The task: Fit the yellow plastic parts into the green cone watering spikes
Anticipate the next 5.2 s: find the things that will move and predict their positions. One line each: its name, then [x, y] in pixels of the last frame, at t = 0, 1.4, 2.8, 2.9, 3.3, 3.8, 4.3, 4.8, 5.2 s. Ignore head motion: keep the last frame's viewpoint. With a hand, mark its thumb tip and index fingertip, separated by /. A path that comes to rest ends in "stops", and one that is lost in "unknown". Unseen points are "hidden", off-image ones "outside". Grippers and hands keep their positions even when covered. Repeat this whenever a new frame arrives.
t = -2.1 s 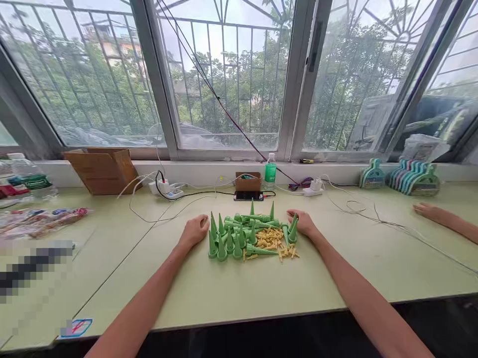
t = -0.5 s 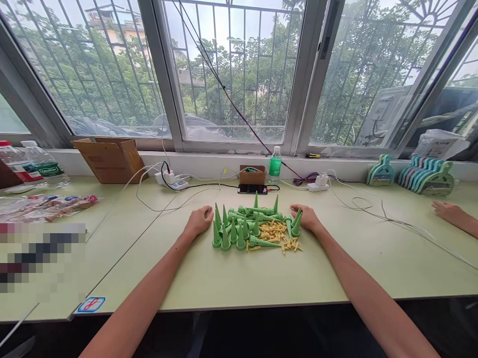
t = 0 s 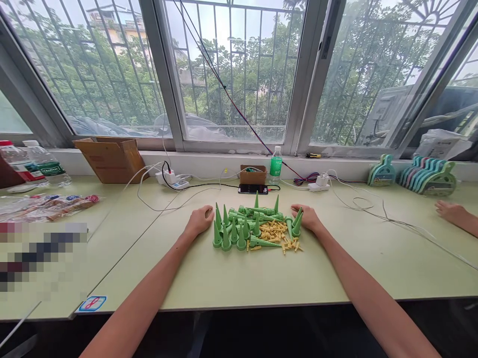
green cone watering spike: [297, 219] [296, 217] [299, 200] [301, 195] [270, 213] [264, 250] [260, 245] [270, 234] [272, 231]
green cone watering spike: [261, 242] [261, 242] [261, 242] [261, 242] [261, 242] [261, 242] [256, 238] [261, 229] [260, 231]
left hand: [212, 214]/[215, 210] [212, 214]/[214, 210] [197, 194]/[199, 194] [194, 194]/[195, 193] [265, 255]/[270, 256] [255, 263]/[248, 269] [250, 253]/[250, 258] [252, 249]/[256, 247] [249, 244]/[250, 248]
right hand: [294, 213]/[289, 208] [299, 198]/[289, 210] [308, 193]/[303, 193] [310, 191]/[308, 189] [277, 206]/[273, 204] [267, 236]/[264, 238] [260, 238]/[260, 239] [270, 225]/[270, 226] [273, 222]/[273, 223]

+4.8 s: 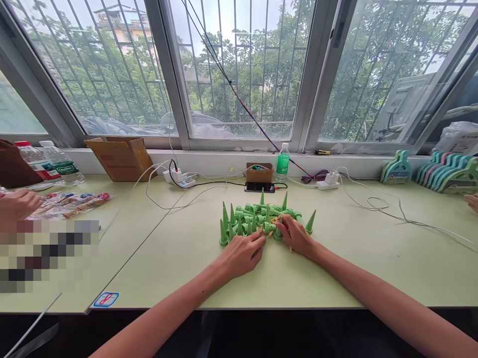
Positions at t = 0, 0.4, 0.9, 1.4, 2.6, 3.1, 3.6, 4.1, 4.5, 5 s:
green cone watering spike: [279, 233] [280, 230] [280, 232] [278, 234] [281, 230] [281, 229] [283, 228] [265, 229] stops
left hand: [261, 248]/[264, 246] [257, 243]/[258, 247] [257, 239]/[256, 241] [268, 240]/[264, 235] [266, 225]/[262, 223] [262, 227]/[267, 228] [253, 229]/[262, 230] [270, 231]/[270, 221] [275, 232]/[274, 229] [274, 225]/[271, 231]
right hand: [278, 224]/[278, 225] [281, 220]/[281, 222] [282, 222]/[281, 224] [277, 225]/[276, 222] [282, 217]/[282, 215] [283, 217]/[282, 215] [285, 215]/[284, 213] [271, 216]/[270, 216] [282, 213]/[278, 215] [283, 213]/[289, 225]

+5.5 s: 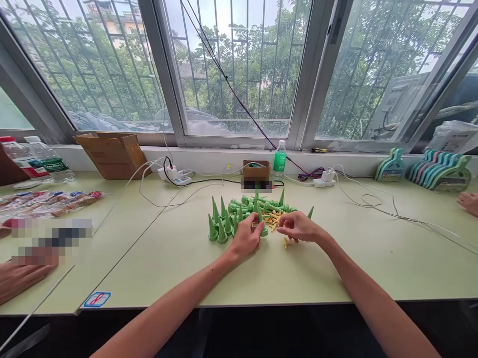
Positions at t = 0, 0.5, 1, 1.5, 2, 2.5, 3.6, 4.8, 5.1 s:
small yellow plastic part: [285, 242] [282, 238] [273, 234] [271, 230] [269, 218] [268, 218] stops
right hand: [278, 231]/[284, 234] [281, 241]/[283, 240] [275, 243]/[274, 240] [273, 235]/[272, 237] [271, 216]/[268, 216] [270, 216]/[271, 217] [268, 218]/[268, 219] [268, 218]/[268, 222] [267, 219]/[268, 226]

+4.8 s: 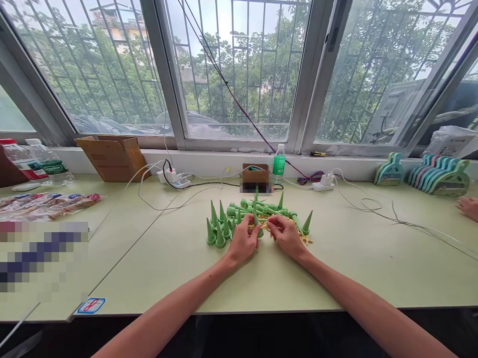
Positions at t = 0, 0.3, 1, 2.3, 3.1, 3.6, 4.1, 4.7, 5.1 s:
green cone watering spike: [258, 227] [258, 227] [257, 226] [258, 226] [261, 222] [265, 226] [266, 231] [266, 231] [268, 222]
right hand: [267, 222]/[267, 225] [266, 223]/[267, 230] [263, 228]/[263, 226] [265, 224]/[271, 237] [271, 216]/[275, 229] [271, 219]/[273, 229] [270, 220]/[273, 230] [270, 219]/[275, 232] [276, 214]/[277, 225]

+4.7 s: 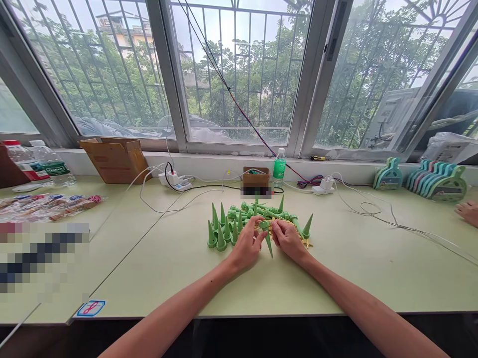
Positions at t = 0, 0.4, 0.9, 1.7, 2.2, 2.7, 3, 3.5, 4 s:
green cone watering spike: [267, 234] [269, 225] [263, 227] [266, 230] [265, 226] [265, 226] [267, 228] [270, 222] [267, 226]
left hand: [268, 231]/[265, 222] [265, 224]/[265, 234] [257, 217]/[268, 246] [263, 222]/[267, 239] [269, 230]/[267, 231] [269, 233]/[268, 228] [269, 235]/[271, 229] [267, 227]/[264, 237] [265, 222]/[261, 226]

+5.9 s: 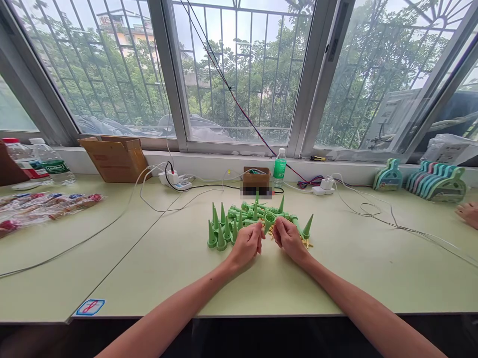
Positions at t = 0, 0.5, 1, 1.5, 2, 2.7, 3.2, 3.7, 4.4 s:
green cone watering spike: [269, 225] [263, 228] [266, 230] [267, 227] [267, 227] [267, 232] [266, 234] [268, 232] [271, 225]
left hand: [263, 222]/[264, 242] [258, 219]/[265, 246] [262, 221]/[269, 242] [272, 233]/[269, 238] [270, 232]/[271, 225] [266, 226]/[264, 222] [268, 232]/[263, 219] [268, 235]/[266, 221] [266, 228]/[264, 225]

